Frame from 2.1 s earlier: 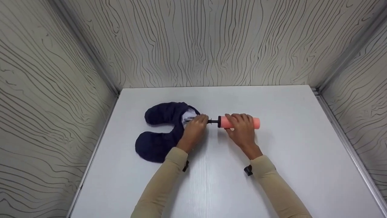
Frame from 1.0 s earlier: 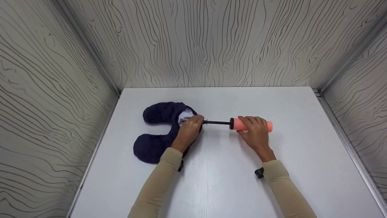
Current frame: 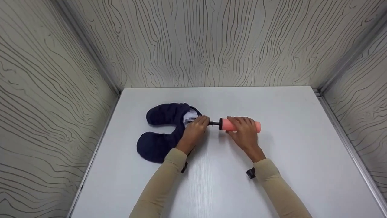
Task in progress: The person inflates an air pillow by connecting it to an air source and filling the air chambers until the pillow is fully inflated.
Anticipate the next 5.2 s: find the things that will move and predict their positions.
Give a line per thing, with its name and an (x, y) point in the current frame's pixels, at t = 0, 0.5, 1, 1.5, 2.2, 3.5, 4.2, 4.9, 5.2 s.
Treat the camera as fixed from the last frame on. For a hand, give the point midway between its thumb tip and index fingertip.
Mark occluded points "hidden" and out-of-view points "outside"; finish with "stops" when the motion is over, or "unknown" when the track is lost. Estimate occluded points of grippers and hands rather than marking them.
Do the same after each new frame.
pink and black hand air pump: (230, 125) (243, 126) (229, 126) (231, 124) (234, 128) (235, 127) (229, 126) (238, 127) (231, 126)
right hand: (232, 129) (242, 130) (230, 130) (233, 129) (234, 131) (236, 131) (230, 131) (239, 131) (232, 131)

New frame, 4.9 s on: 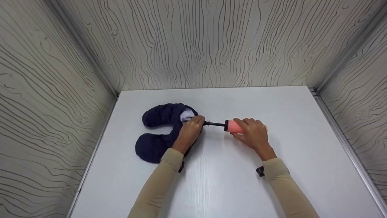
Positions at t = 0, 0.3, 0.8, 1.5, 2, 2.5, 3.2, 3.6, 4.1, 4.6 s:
pink and black hand air pump: (236, 127) (228, 127) (229, 125) (227, 126) (225, 125) (234, 128) (225, 127) (230, 126) (236, 123) (224, 123)
right hand: (237, 131) (229, 131) (231, 131) (228, 130) (226, 130) (236, 132) (226, 131) (231, 130) (237, 128) (226, 127)

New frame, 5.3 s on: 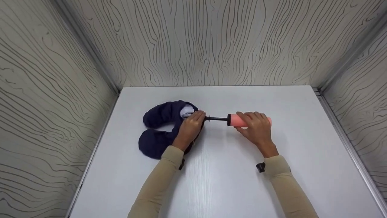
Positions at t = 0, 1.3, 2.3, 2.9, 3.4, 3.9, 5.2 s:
pink and black hand air pump: (239, 121) (233, 118) (228, 120) (237, 119) (237, 121) (226, 121) (225, 123)
right hand: (241, 125) (235, 123) (229, 124) (239, 124) (239, 124) (227, 125) (225, 128)

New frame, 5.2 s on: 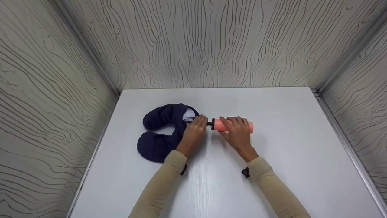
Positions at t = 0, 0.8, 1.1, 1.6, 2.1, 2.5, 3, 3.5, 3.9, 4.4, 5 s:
pink and black hand air pump: (224, 125) (240, 124) (233, 124) (224, 123) (239, 124) (237, 126) (224, 125) (233, 124) (243, 126) (226, 124) (231, 123)
right hand: (225, 129) (242, 128) (234, 129) (225, 128) (241, 129) (239, 130) (226, 129) (235, 129) (243, 130) (227, 128) (233, 128)

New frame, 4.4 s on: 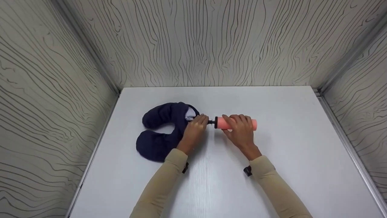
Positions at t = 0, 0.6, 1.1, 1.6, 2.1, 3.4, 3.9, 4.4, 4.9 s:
pink and black hand air pump: (227, 123) (232, 122) (243, 125) (225, 123) (231, 123) (225, 122) (241, 122) (229, 123) (224, 121)
right hand: (228, 127) (234, 127) (243, 130) (226, 128) (234, 127) (227, 126) (242, 126) (230, 126) (225, 125)

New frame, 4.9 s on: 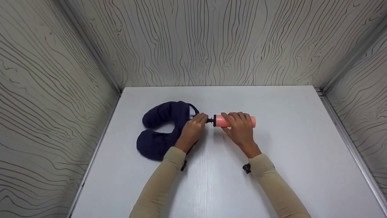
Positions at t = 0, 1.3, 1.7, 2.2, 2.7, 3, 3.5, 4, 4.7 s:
pink and black hand air pump: (225, 121) (227, 121) (227, 121) (239, 120) (236, 122) (228, 122) (230, 121) (245, 118) (225, 121)
right hand: (227, 125) (229, 125) (230, 125) (241, 124) (237, 125) (229, 126) (232, 126) (247, 123) (227, 125)

